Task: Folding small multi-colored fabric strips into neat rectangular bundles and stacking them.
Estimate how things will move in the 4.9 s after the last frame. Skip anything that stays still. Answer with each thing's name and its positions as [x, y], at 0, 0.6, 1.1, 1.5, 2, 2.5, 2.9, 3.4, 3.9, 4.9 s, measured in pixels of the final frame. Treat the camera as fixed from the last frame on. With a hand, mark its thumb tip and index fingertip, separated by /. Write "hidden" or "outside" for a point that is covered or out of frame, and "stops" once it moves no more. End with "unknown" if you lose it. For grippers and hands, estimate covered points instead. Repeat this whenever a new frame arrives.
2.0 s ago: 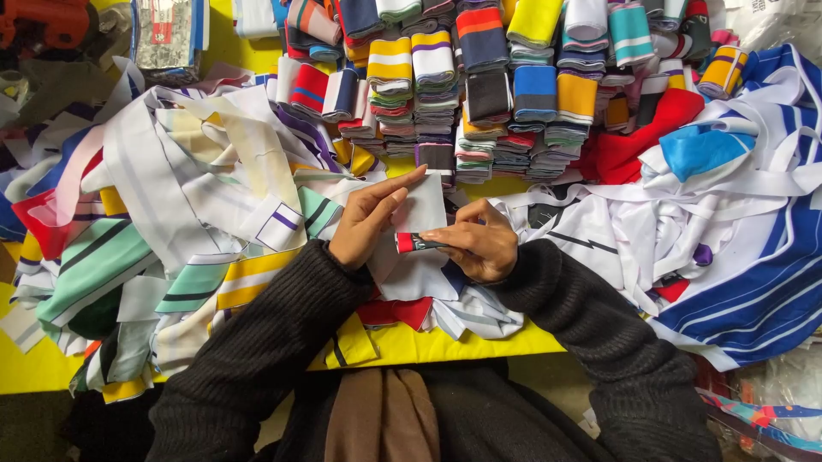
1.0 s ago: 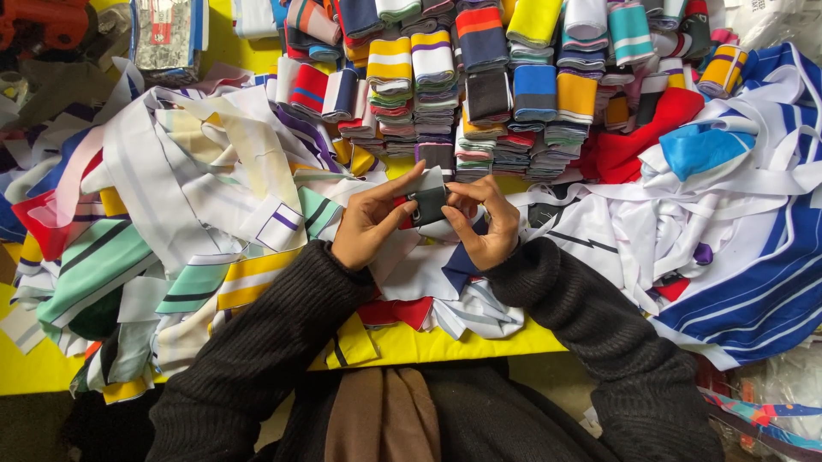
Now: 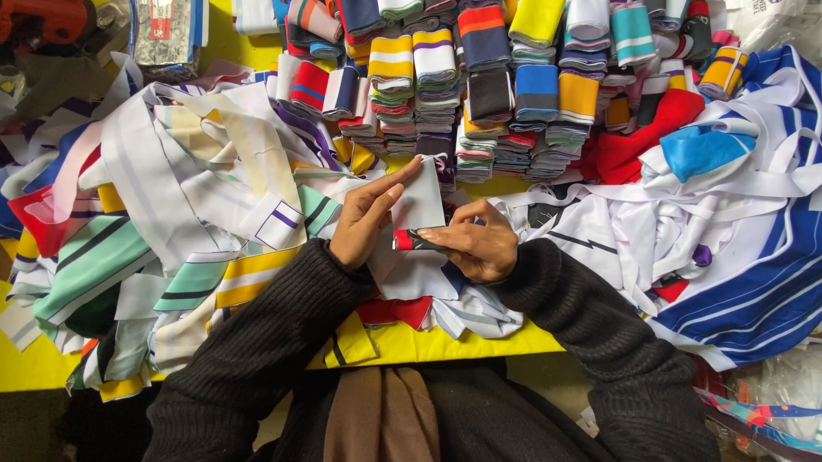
black and red fabric strip with white backing: [415, 234] [428, 215] [391, 193] [408, 198] [423, 210] [409, 245] [425, 223] [422, 211] [420, 215] [424, 219]
left hand: [396, 186]/[413, 160] [429, 223]/[433, 174] [375, 188]/[382, 144] [393, 200]/[403, 153] [412, 207]/[418, 162] [397, 189]/[410, 161] [429, 226]/[431, 176] [414, 203]/[419, 159] [414, 205]/[420, 165] [422, 221]/[416, 161]
right hand: [442, 245]/[425, 237] [445, 209]/[437, 198] [443, 202]/[439, 183] [434, 204]/[431, 183] [444, 213]/[425, 216] [435, 257]/[418, 252] [439, 216]/[433, 209] [433, 215]/[432, 190] [435, 224]/[423, 216] [443, 213]/[436, 202]

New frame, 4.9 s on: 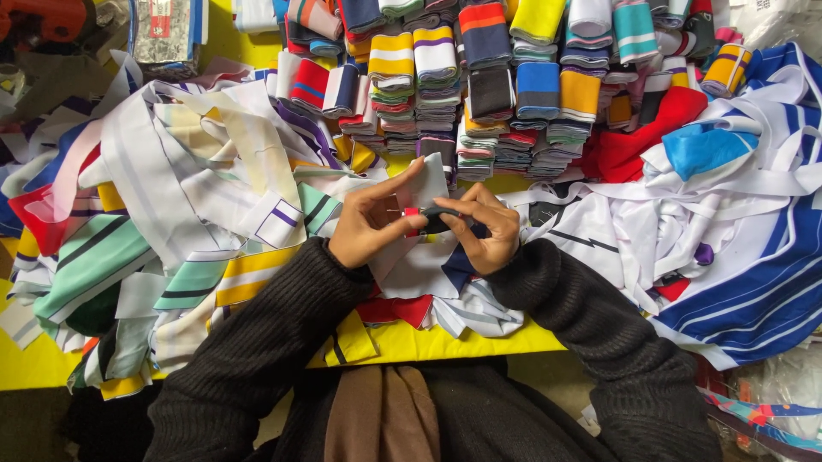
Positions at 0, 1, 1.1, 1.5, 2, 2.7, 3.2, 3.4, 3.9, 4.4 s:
left hand: [422, 220]/[416, 160] [418, 205]/[415, 155] [416, 204]/[414, 156] [407, 198]/[412, 159] [403, 199]/[413, 163] [419, 212]/[417, 165] [417, 210]/[410, 158] [417, 210]/[412, 157] [409, 198]/[412, 158] [409, 199]/[420, 165]
right hand: [443, 211]/[436, 200] [424, 221]/[427, 192] [434, 218]/[427, 200] [431, 233]/[422, 231] [438, 228]/[430, 218] [430, 220]/[428, 204] [425, 225]/[428, 199] [431, 220]/[424, 206] [436, 240]/[427, 238] [444, 216]/[442, 210]

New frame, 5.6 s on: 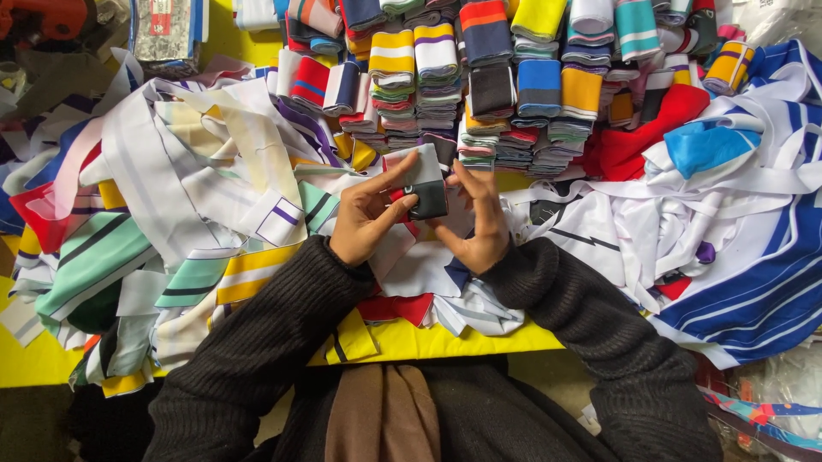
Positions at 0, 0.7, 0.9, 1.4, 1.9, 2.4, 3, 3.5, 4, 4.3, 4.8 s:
black and red fabric strip with white backing: [420, 199] [412, 231] [415, 238] [428, 218] [429, 218] [424, 204] [421, 213] [414, 235] [425, 223] [430, 217] [430, 241]
left hand: [413, 199]/[410, 152] [408, 197]/[414, 161] [403, 192]/[417, 163] [428, 217]/[429, 169] [425, 214]/[425, 166] [410, 197]/[409, 156] [413, 204]/[412, 163] [405, 190]/[413, 163] [404, 192]/[417, 163] [437, 227]/[435, 168] [425, 241]/[428, 163]
right hand: [431, 219]/[458, 162] [434, 236]/[424, 230] [441, 241]/[434, 228] [442, 210]/[446, 190] [446, 207]/[442, 201] [421, 231]/[448, 164] [433, 220]/[426, 217] [438, 240]/[430, 238] [449, 213]/[441, 205] [445, 205]/[446, 192] [427, 227]/[428, 200]

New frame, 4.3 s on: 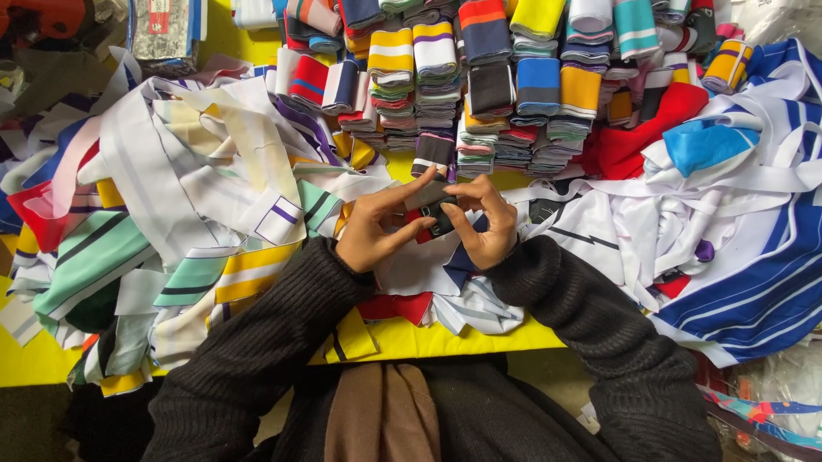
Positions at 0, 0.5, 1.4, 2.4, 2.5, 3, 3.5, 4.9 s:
black and red fabric strip with white backing: [430, 216] [430, 240] [410, 204] [418, 221] [418, 222] [435, 212] [420, 197] [428, 213]
left hand: [437, 226]/[435, 167] [425, 239]/[428, 161] [397, 191]/[398, 152] [416, 204]/[425, 167] [414, 203]/[425, 164] [434, 223]/[443, 182] [413, 197]/[413, 151] [413, 205]/[425, 167]
right hand: [445, 203]/[446, 191] [427, 225]/[428, 198] [445, 209]/[459, 199] [432, 227]/[424, 223] [433, 229]/[426, 221] [441, 205]/[444, 192] [418, 232]/[444, 167] [447, 206]/[440, 190]

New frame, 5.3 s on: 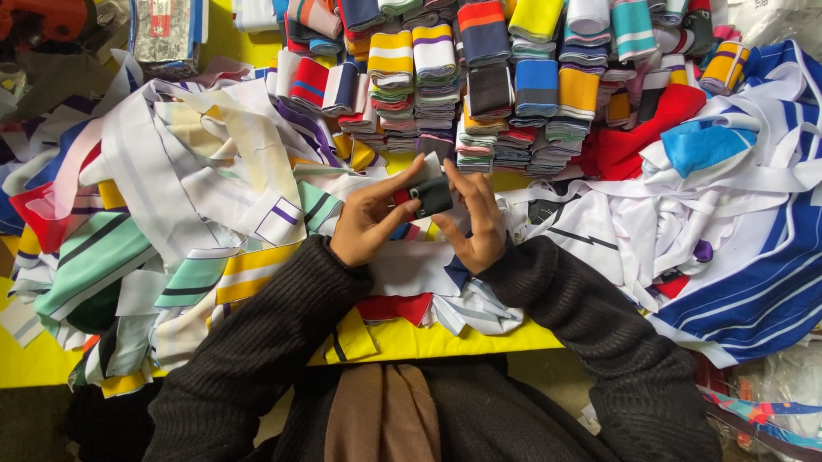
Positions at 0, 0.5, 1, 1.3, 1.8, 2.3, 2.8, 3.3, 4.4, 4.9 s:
black and red fabric strip with white backing: [425, 198] [424, 198] [422, 209] [420, 219] [430, 208] [421, 196] [421, 202] [419, 212] [422, 201] [431, 203]
left hand: [416, 200]/[419, 156] [417, 203]/[417, 155] [413, 199]/[422, 161] [411, 216]/[419, 165] [425, 216]/[431, 167] [414, 197]/[414, 151] [414, 201]/[414, 153] [411, 201]/[416, 159] [412, 211]/[423, 167] [427, 213]/[422, 153]
right hand: [437, 212]/[449, 164] [427, 215]/[451, 164] [432, 217]/[426, 210] [432, 222]/[425, 211] [445, 202]/[449, 181] [414, 238]/[441, 168] [437, 209]/[445, 173] [434, 222]/[430, 214] [431, 216]/[428, 209] [438, 210]/[441, 199]

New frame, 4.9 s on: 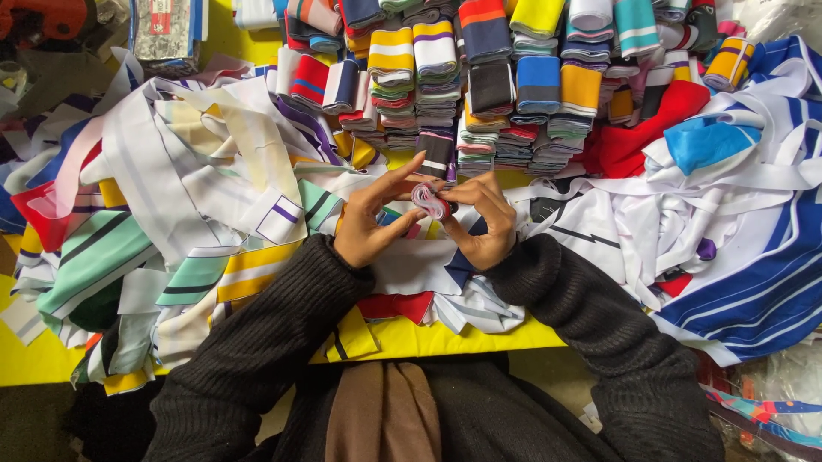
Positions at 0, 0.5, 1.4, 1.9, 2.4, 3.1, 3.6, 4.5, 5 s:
black and red fabric strip with white backing: [430, 201] [423, 199] [437, 155] stops
navy and white fabric strip: [459, 266] [459, 266] [459, 266] [459, 266] [459, 266] [459, 266] [459, 266] [444, 209] [461, 233]
left hand: [427, 212]/[421, 151] [419, 200]/[403, 142] [432, 156]/[416, 128] [420, 166]/[418, 149] [428, 177]/[416, 139] [421, 183]/[419, 164] [437, 185]/[425, 172] [424, 197]/[427, 188] [421, 210]/[425, 198]
right hand: [437, 209]/[440, 197] [425, 225]/[445, 187] [441, 194]/[445, 169] [445, 189]/[442, 168] [448, 184]/[452, 163] [457, 173]/[449, 160] [454, 179]/[453, 155] [448, 205]/[451, 210] [485, 196]/[494, 200]

